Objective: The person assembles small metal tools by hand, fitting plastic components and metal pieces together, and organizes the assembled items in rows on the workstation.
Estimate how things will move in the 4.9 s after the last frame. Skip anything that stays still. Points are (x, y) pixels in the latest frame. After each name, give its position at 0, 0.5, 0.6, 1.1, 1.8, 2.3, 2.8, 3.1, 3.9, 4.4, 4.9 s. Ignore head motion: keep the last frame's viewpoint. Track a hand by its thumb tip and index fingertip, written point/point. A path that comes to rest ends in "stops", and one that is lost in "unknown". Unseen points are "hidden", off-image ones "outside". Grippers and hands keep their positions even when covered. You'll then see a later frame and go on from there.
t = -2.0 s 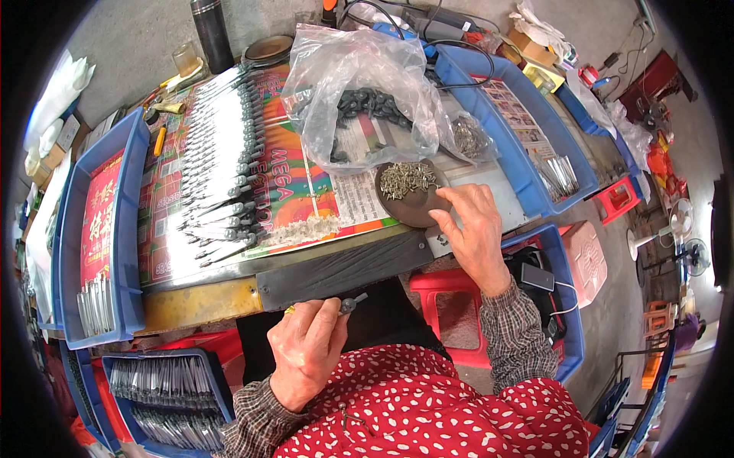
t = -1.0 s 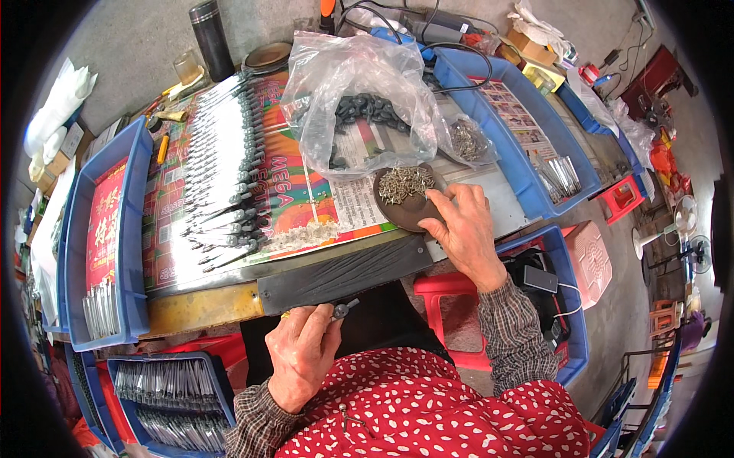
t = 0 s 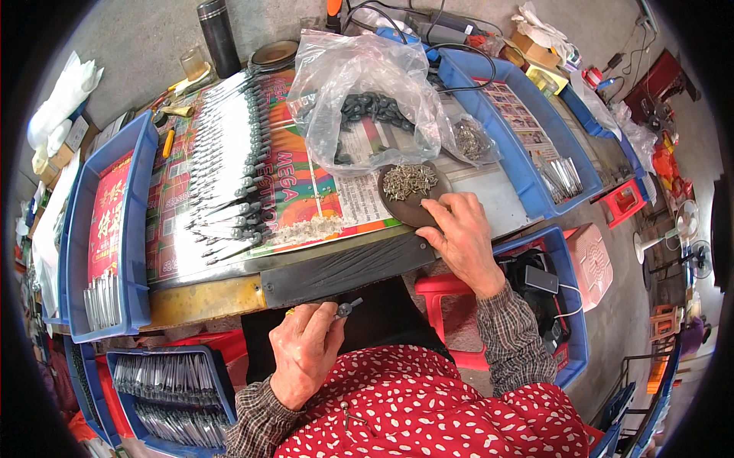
metal compass with dark plastic head: (341, 310) (342, 311) (342, 312) (338, 322) (344, 326) (342, 318) (316, 303) (237, 264) (245, 242) hidden hidden
left hand: (335, 322)/(333, 306) (338, 322)/(334, 307) (338, 323)/(334, 308) (339, 330)/(333, 314) (346, 332)/(341, 318) (341, 328)/(335, 312) (310, 314)/(307, 296) (235, 276)/(231, 258) (237, 247)/(240, 230) (185, 268)/(184, 254) (117, 287)/(118, 271)
right hand: (418, 233)/(428, 203) (419, 231)/(427, 204) (420, 228)/(428, 205) (411, 245)/(418, 241) (356, 321)/(360, 312) (352, 321)/(354, 312) (358, 303)/(352, 286) (358, 286)/(355, 274) (357, 285)/(352, 275) (366, 279)/(360, 274) (363, 277)/(357, 270)

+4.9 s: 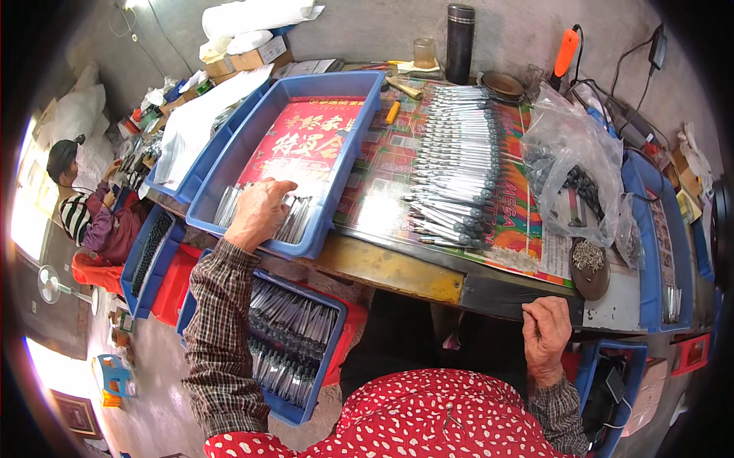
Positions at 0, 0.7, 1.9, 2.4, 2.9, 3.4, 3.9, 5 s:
silver metal compass leg: hidden hidden (287, 218) (375, 229) (491, 328) (494, 345) stops
silver metal compass leg: hidden hidden hidden (673, 291) (580, 325) (516, 348) (506, 345) (501, 348)
left hand: (280, 202)/(289, 189) (262, 195)/(267, 186) (300, 194)/(304, 178) (371, 241)/(375, 226) (495, 321)/(500, 310) (500, 338)/(504, 329) (496, 338)/(501, 333) (498, 340)/(503, 336)
right hand: (526, 314)/(529, 306) (601, 303)/(607, 298) (662, 297)/(663, 294) (670, 284)/(672, 284) (575, 328)/(573, 324) (510, 352)/(510, 349) (495, 351)/(504, 316) (500, 350)/(505, 315)

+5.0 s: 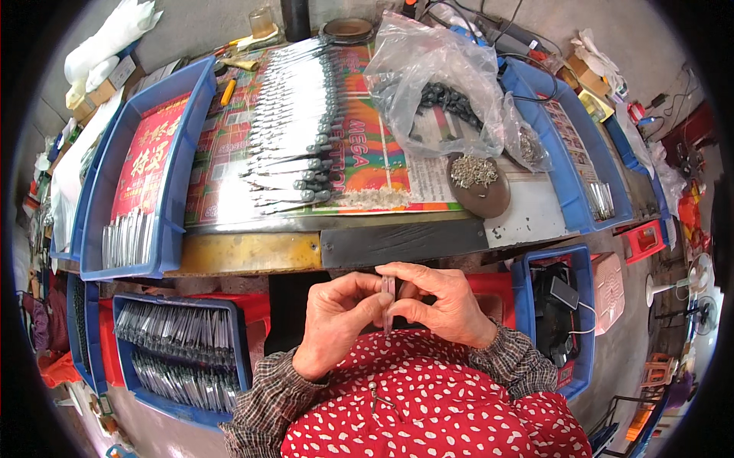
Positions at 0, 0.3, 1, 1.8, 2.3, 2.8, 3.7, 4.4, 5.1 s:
silver metal compass leg: (385, 303) (385, 322) (369, 278) (358, 276) (361, 282) (372, 283) (386, 297) (384, 310) (372, 299)
silver metal compass leg: (391, 303) (390, 325) (372, 282) (361, 279) (365, 285) (375, 287) (390, 300) (386, 313) (374, 302)
dark plastic compass head: hidden hidden hidden hidden hidden (436, 205) (403, 288) (399, 304) (388, 291)
left hand: (385, 295)/(391, 288) (392, 320)/(398, 311) (374, 282)/(375, 266) (363, 281)/(363, 266) (366, 286)/(366, 271) (372, 291)/(373, 273) (380, 305)/(387, 287) (385, 313)/(388, 297) (376, 301)/(377, 287)
right hand: (392, 305)/(381, 266) (399, 311)/(392, 300) (437, 183)/(437, 178) (412, 132)/(406, 127) (420, 136)/(422, 137) (436, 221)/(431, 201) (409, 283)/(398, 275) (403, 303)/(394, 293) (437, 261)/(439, 244)

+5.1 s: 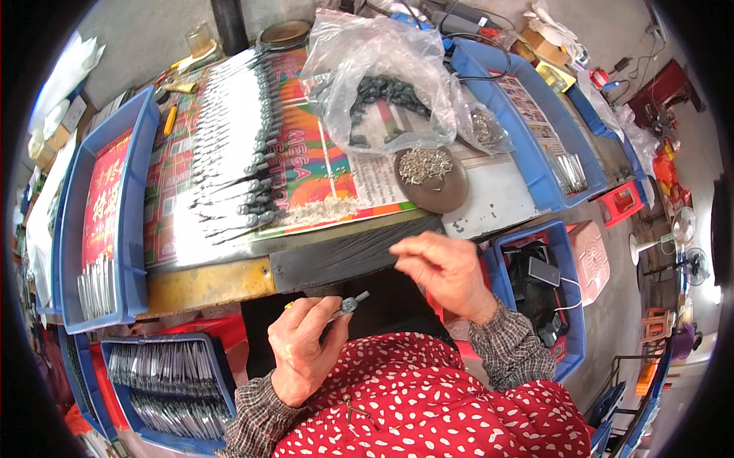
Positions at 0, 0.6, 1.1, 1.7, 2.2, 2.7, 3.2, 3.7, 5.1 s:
dark plastic compass head: (351, 303) (344, 297) (349, 299) (362, 307) (361, 313) (363, 309) (366, 305) (368, 301) (349, 297)
left hand: (341, 314)/(338, 301) (336, 310)/(331, 293) (339, 309)/(335, 294) (352, 319)/(348, 304) (348, 326)/(351, 307) (353, 324)/(353, 310) (353, 316)/(356, 303) (360, 312)/(361, 298) (339, 313)/(336, 297)
right hand: (397, 266)/(397, 248) (429, 216)/(439, 187) (435, 217)/(439, 208) (378, 303)/(382, 291) (377, 319)/(370, 301) (369, 322)/(364, 305) (360, 310)/(367, 301) (369, 300)/(368, 297) (426, 226)/(431, 222)

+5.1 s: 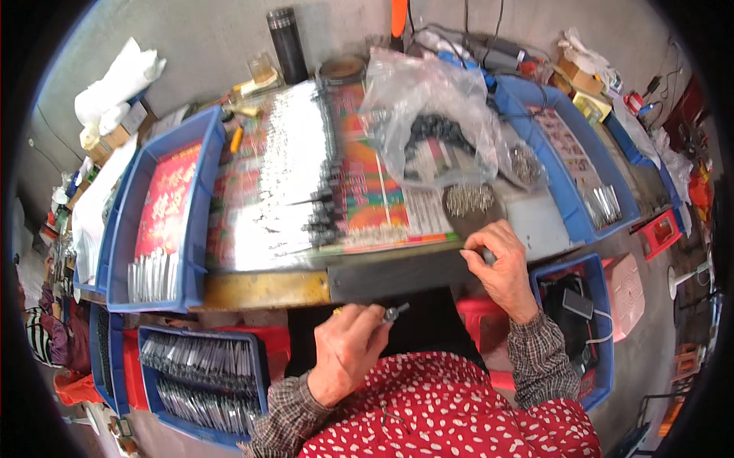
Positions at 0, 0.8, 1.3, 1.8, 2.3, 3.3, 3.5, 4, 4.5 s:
silver metal compass leg: (382, 322) (384, 329) (382, 327) (380, 325) (384, 323) (379, 317) (346, 295) (299, 218) hidden
silver metal compass leg: (384, 324) (386, 331) (384, 329) (382, 327) (386, 325) (381, 319) (348, 297) (300, 220) hidden
dark plastic compass head: (393, 313) (394, 322) (390, 319) (393, 319) (390, 318) (387, 311) (358, 287) (316, 210) hidden
left hand: (382, 326)/(382, 311) (384, 335)/(383, 315) (385, 329)/(383, 314) (384, 329)/(383, 313) (381, 327)/(383, 313) (378, 322)/(377, 307) (345, 298)/(345, 279) (295, 225)/(299, 206) (305, 213)/(313, 196)
right hand: (466, 254)/(471, 251) (400, 324)/(404, 315) (401, 329)/(395, 319) (399, 314)/(390, 305) (394, 315)/(387, 310) (387, 313)/(384, 300) (404, 301)/(397, 283) (402, 298)/(397, 285) (400, 301)/(397, 290)

